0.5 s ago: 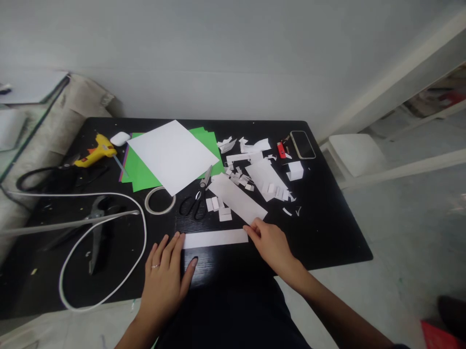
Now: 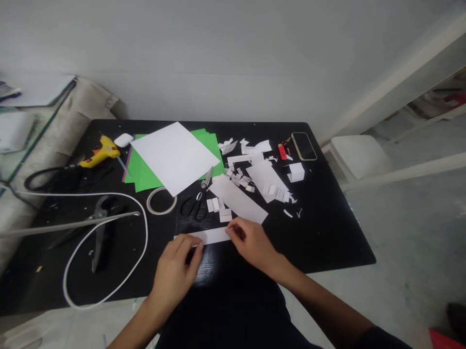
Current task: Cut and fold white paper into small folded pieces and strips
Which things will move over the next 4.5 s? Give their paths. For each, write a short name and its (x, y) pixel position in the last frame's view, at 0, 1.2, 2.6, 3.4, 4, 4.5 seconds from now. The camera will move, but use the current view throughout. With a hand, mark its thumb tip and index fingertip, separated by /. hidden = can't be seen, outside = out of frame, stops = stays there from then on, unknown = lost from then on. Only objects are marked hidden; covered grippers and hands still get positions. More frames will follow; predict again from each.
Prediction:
left hand: (199, 245)/(200, 245) (186, 236)/(180, 249) (199, 237)/(193, 251) stops
right hand: (228, 229)/(229, 233) (225, 232)/(227, 237) (209, 235)/(210, 237) (229, 231)/(231, 236) (247, 229)/(249, 237) (254, 226)/(258, 235)

